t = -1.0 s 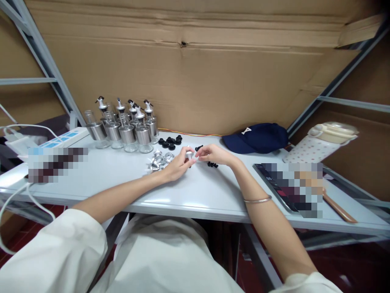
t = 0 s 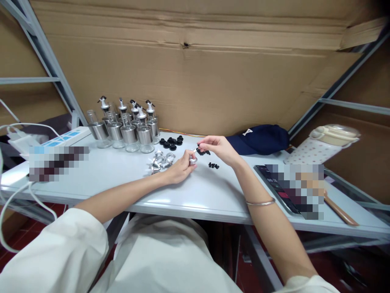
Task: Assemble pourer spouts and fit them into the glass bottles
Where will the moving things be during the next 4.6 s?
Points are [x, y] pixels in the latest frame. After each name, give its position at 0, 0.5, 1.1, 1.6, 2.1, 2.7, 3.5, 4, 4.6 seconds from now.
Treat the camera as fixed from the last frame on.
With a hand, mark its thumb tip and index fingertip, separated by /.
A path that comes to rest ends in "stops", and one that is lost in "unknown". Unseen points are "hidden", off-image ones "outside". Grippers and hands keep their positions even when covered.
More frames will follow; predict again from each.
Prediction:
right hand: [199, 147]/[198, 145] [196, 149]/[196, 150] [197, 153]/[196, 150] [195, 154]/[194, 148] [196, 148]/[190, 148] [198, 153]/[191, 154] [196, 148]/[198, 153] [194, 147]/[202, 155] [195, 147]/[202, 157]

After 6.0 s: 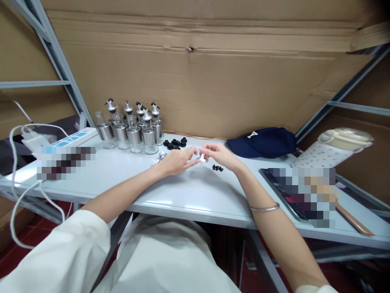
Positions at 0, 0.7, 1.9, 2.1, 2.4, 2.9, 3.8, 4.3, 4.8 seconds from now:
silver pourer spout: [202, 158] [200, 154] [200, 144] [200, 144] [198, 148] [198, 161] [196, 157] [197, 160] [197, 164]
black ribbed stopper: hidden hidden [187, 143] [188, 144] [189, 147] [190, 160] [191, 157] [191, 160] [192, 164]
left hand: [198, 160]/[194, 157] [174, 148]/[177, 148] [185, 141]/[183, 143] [186, 142]/[183, 143] [188, 144]/[185, 147] [187, 157]/[185, 156] [189, 161]/[187, 155] [189, 164]/[186, 162] [193, 167]/[186, 168]
right hand: [198, 150]/[202, 157] [200, 146]/[200, 150] [204, 142]/[201, 143] [204, 143]/[202, 144] [203, 147]/[202, 148] [198, 162]/[198, 162] [196, 157]/[200, 159] [197, 160]/[201, 161] [197, 163]/[201, 164]

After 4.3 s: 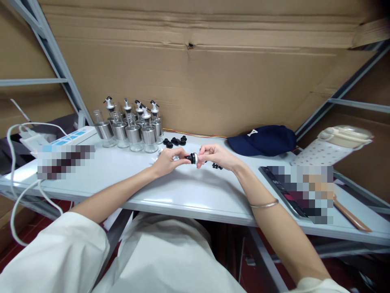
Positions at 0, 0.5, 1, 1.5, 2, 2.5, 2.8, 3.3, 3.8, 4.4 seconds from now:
left hand: [189, 162]/[186, 160] [193, 164]/[186, 166] [189, 156]/[187, 152] [193, 159]/[190, 153] [192, 156]/[189, 153] [192, 162]/[191, 155] [192, 163]/[191, 157] [192, 166]/[191, 160] [192, 169]/[188, 163] [192, 168]/[188, 161]
right hand: [197, 158]/[201, 159] [197, 161]/[201, 162] [194, 153]/[194, 153] [193, 157]/[190, 153] [192, 158]/[193, 152] [192, 162]/[190, 156] [193, 163]/[190, 158] [193, 166]/[194, 160] stops

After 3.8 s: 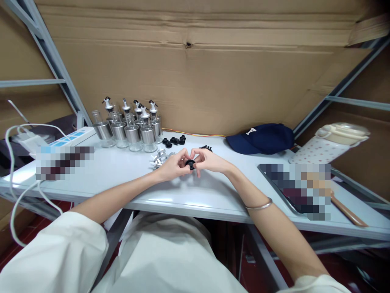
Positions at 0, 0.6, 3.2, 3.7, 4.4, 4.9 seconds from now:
silver pourer spout: hidden hidden [218, 138] [204, 143] [202, 150] [200, 153]
black ribbed stopper: [190, 164] [189, 163] hidden [199, 149] [194, 156] [190, 150]
left hand: [191, 169]/[187, 162] [191, 167]/[187, 161] [127, 146]/[127, 143] [201, 157]/[203, 141] [199, 153]/[199, 154] [198, 151]/[200, 152]
right hand: [193, 169]/[193, 161] [192, 168]/[193, 160] [213, 141]/[213, 142] [197, 144]/[198, 144] [193, 156]/[197, 155] [191, 159]/[193, 159]

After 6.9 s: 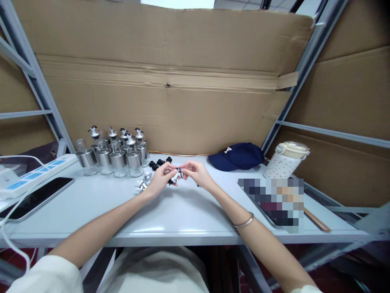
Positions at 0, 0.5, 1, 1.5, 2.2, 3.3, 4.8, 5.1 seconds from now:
silver pourer spout: [176, 175] [176, 176] [175, 176] [173, 172] [175, 172] [181, 169] [184, 172] [187, 173]
black ribbed stopper: [172, 181] [172, 182] [172, 182] [171, 178] [173, 179] [186, 173] [189, 173] [192, 172]
small black spout cap: [181, 173] hidden hidden hidden hidden [175, 165] hidden [180, 173]
left hand: [180, 171]/[177, 171] [178, 168]/[173, 171] [177, 169]/[172, 171] [174, 165]/[167, 169] [175, 167]/[169, 167] [176, 167]/[175, 165] [178, 171]/[175, 182] [179, 174]/[176, 184]
right hand: [180, 170]/[180, 170] [171, 186]/[173, 168] [172, 185]/[173, 170] [173, 180]/[170, 165] [172, 178]/[172, 170] [182, 175]/[174, 164] [181, 174]/[177, 168] [177, 177]/[180, 173]

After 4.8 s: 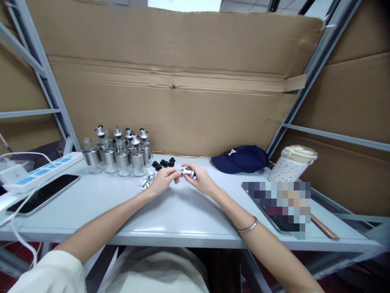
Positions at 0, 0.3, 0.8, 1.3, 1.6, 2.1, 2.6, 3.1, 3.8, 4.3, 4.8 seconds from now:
silver pourer spout: [188, 173] [190, 174] [191, 174] [192, 173] [190, 175] [190, 177] [190, 176] [193, 176] [202, 161] [205, 152] [192, 160]
black ribbed stopper: [193, 174] [196, 174] [196, 173] [196, 172] [194, 173] [194, 175] hidden hidden [207, 164] [202, 159] [190, 167]
small black spout cap: hidden [184, 174] [185, 174] [184, 175] [185, 178] [184, 180] [186, 176] [188, 177] [195, 159] [207, 143] [194, 149]
glass bottle with steel sleeve: [122, 160] [122, 160] [122, 160] [122, 160] [122, 160] [122, 160] [122, 160] [122, 160] [155, 158] [184, 188] [185, 191]
left hand: [181, 172]/[178, 182] [183, 175]/[180, 185] [183, 175]/[182, 186] [183, 175]/[180, 187] [184, 178]/[180, 189] [185, 178]/[184, 188] [184, 176]/[186, 181] [121, 141]/[118, 133] [151, 128]/[150, 129] [189, 169]/[188, 169] [192, 180]/[187, 156]
right hand: [185, 175]/[180, 168] [181, 178]/[184, 174] [180, 180]/[189, 169] [182, 178]/[191, 170] [182, 180]/[191, 170] [182, 181]/[190, 172] [184, 177]/[186, 177] [185, 176]/[188, 175] [202, 163]/[201, 156] [199, 165]/[204, 148] [187, 178]/[195, 154]

